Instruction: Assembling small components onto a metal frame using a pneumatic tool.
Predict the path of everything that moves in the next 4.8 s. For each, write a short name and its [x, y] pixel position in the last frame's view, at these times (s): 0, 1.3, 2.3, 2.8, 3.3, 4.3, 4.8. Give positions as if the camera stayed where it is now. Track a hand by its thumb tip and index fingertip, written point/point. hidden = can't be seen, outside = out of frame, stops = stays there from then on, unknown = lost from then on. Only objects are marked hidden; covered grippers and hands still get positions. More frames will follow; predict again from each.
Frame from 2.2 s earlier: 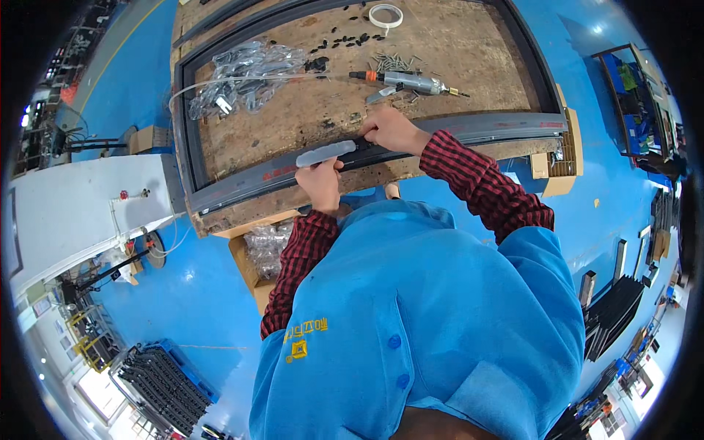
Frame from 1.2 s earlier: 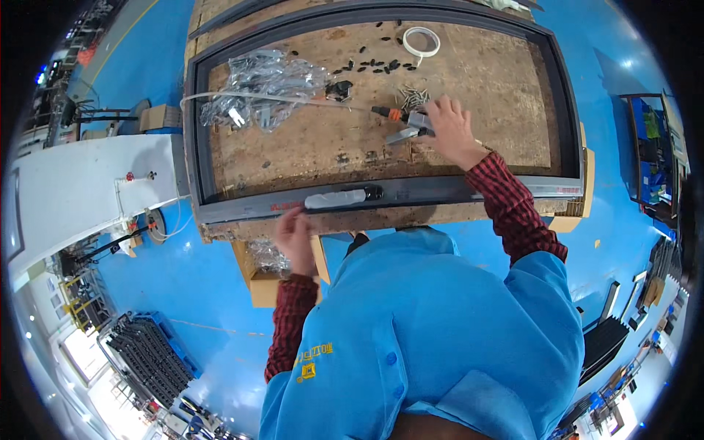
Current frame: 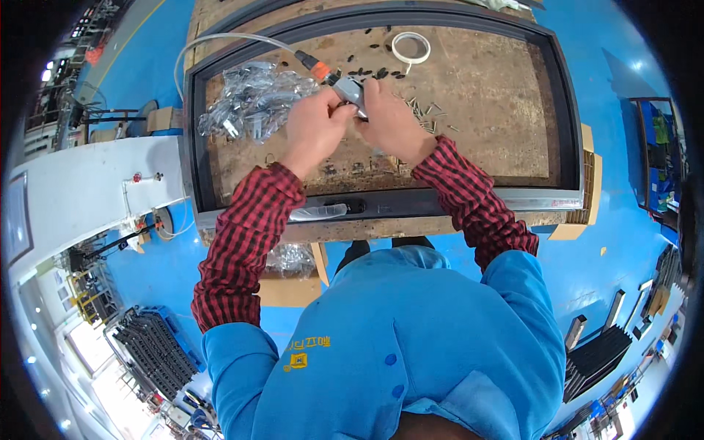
silver pneumatic screwdriver: [354, 95] [468, 144] [432, 231] [410, 247] [389, 245] [371, 238] [361, 226]
small silver screw: hidden [312, 152] [368, 242] [370, 223] [377, 211] [381, 208] hidden
left hand: [353, 108]/[346, 113] [307, 152]/[310, 144] [362, 240]/[366, 245] [367, 225]/[370, 227] [375, 215]/[384, 203] [377, 217]/[384, 212] [357, 214]/[344, 194]
right hand: [360, 117]/[369, 96] [476, 126]/[469, 114] [424, 224]/[431, 206] [392, 239]/[412, 220] [372, 241]/[396, 223] [354, 232]/[373, 218] [347, 223]/[358, 207]

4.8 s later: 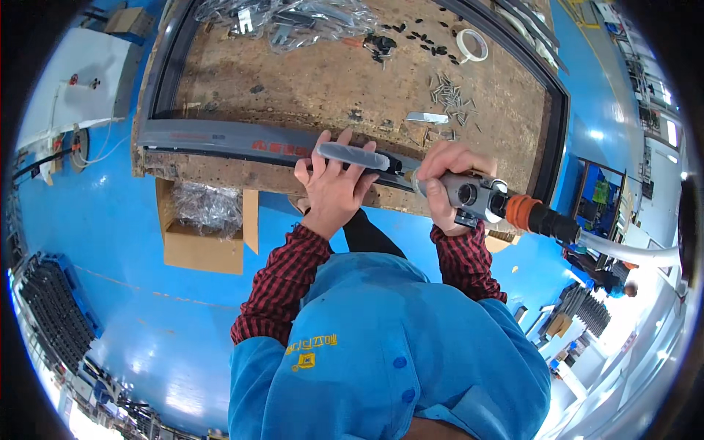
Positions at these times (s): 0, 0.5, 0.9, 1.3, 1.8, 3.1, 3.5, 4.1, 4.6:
silver pneumatic screwdriver: [464, 192] [468, 181] [465, 184] [446, 141] [466, 110] [485, 119] [486, 152] [479, 158] [471, 160]
plastic-wrapped window handle with black base: [356, 156] [358, 157] [357, 155] [356, 152] [362, 144] [366, 122] [361, 125] [360, 129] [359, 133]
left hand: [370, 175]/[368, 148] [370, 168]/[370, 147] [371, 167]/[372, 145] [369, 167]/[368, 145] [382, 163]/[381, 147] [385, 135]/[366, 143] [383, 137]/[367, 131] [375, 147]/[379, 134] [378, 149]/[381, 138]
right hand: [427, 182]/[456, 170] [425, 171]/[455, 159] [426, 169]/[456, 158] [410, 140]/[420, 118] [431, 110]/[439, 95] [473, 103]/[481, 94] [473, 134]/[492, 124] [455, 138]/[473, 130] [462, 144]/[482, 134]

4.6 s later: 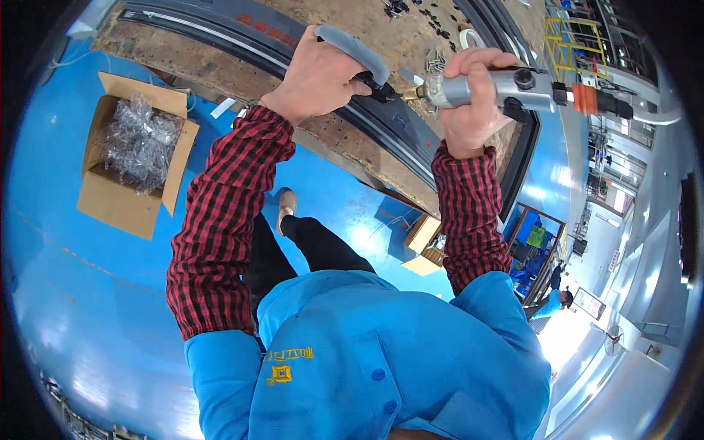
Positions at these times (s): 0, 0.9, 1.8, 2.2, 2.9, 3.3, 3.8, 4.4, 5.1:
silver pneumatic screwdriver: [491, 88] [501, 97] [491, 89] [489, 81] [486, 54] [486, 93] [481, 95] [476, 86] [454, 97]
plastic-wrapped window handle with black base: [357, 51] [356, 51] [354, 52] [354, 49] [368, 42] [362, 42] [355, 57] [345, 65] [338, 77]
left hand: [366, 81]/[373, 71] [358, 84]/[367, 73] [362, 81]/[370, 68] [362, 82]/[372, 65] [373, 78]/[362, 69] [368, 80]/[364, 68] [361, 88]/[366, 72] [353, 94]/[365, 75] [336, 93]/[354, 71]
right hand: [485, 68]/[509, 63] [485, 80]/[504, 68] [465, 71]/[488, 61] [455, 52]/[471, 42] [470, 35]/[484, 26] [454, 72]/[484, 63] [438, 77]/[472, 67] [435, 75]/[462, 65] [414, 81]/[438, 72]

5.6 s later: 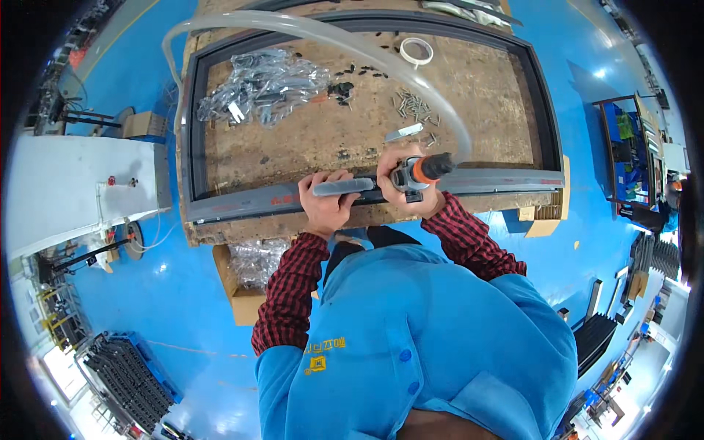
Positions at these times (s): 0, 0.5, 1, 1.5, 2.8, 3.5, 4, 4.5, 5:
silver pneumatic screwdriver: [409, 176] [398, 105] [397, 121] stops
plastic-wrapped window handle with black base: [345, 186] [350, 189] [335, 193] [334, 184] [338, 187] [366, 167] stops
left hand: [357, 191]/[354, 175] [362, 194]/[356, 175] [361, 195]/[351, 179] [360, 192]/[350, 176] [360, 195]/[350, 177] [366, 199]/[356, 180] stops
right hand: [383, 179]/[384, 166] [396, 115]/[401, 97] [328, 197]/[326, 186] [323, 186]/[329, 177] [324, 166]/[328, 168] [379, 125]/[371, 132] [378, 201]/[379, 184] [377, 200]/[379, 179] [371, 204]/[377, 179]

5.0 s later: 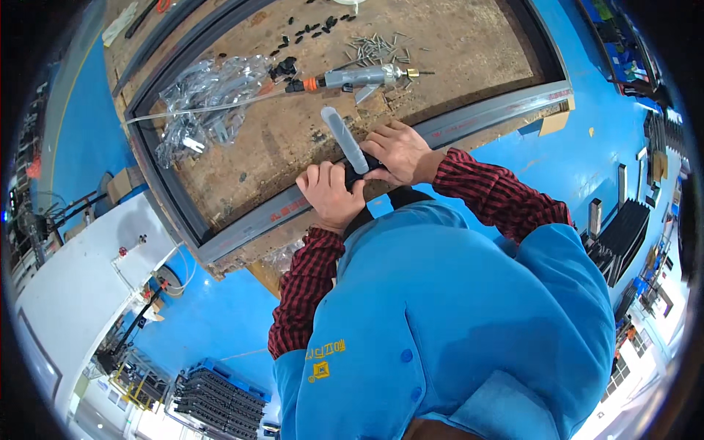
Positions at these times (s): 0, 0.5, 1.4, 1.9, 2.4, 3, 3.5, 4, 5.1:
silver pneumatic screwdriver: [360, 77] [360, 77] [360, 77] [360, 77] [360, 77] [360, 77] [360, 77] [354, 77] [404, 121]
plastic-wrapped window handle with black base: [348, 143] [345, 145] [347, 143] [355, 156] [354, 164] [346, 145] stops
left hand: [362, 180]/[344, 170] [357, 182]/[338, 165] [365, 175]/[346, 166] [380, 166]/[349, 165] [385, 166]/[347, 164] [363, 178]/[341, 166] [359, 180]/[345, 166] [325, 147]/[325, 141] [337, 204]/[340, 198]
right hand: [368, 178]/[364, 149] [372, 174]/[368, 146] [376, 174]/[366, 146] [375, 165]/[355, 144] [368, 173]/[355, 149] [378, 174]/[365, 149] [374, 177]/[361, 149] [377, 80]/[367, 65] [399, 134]/[387, 78]

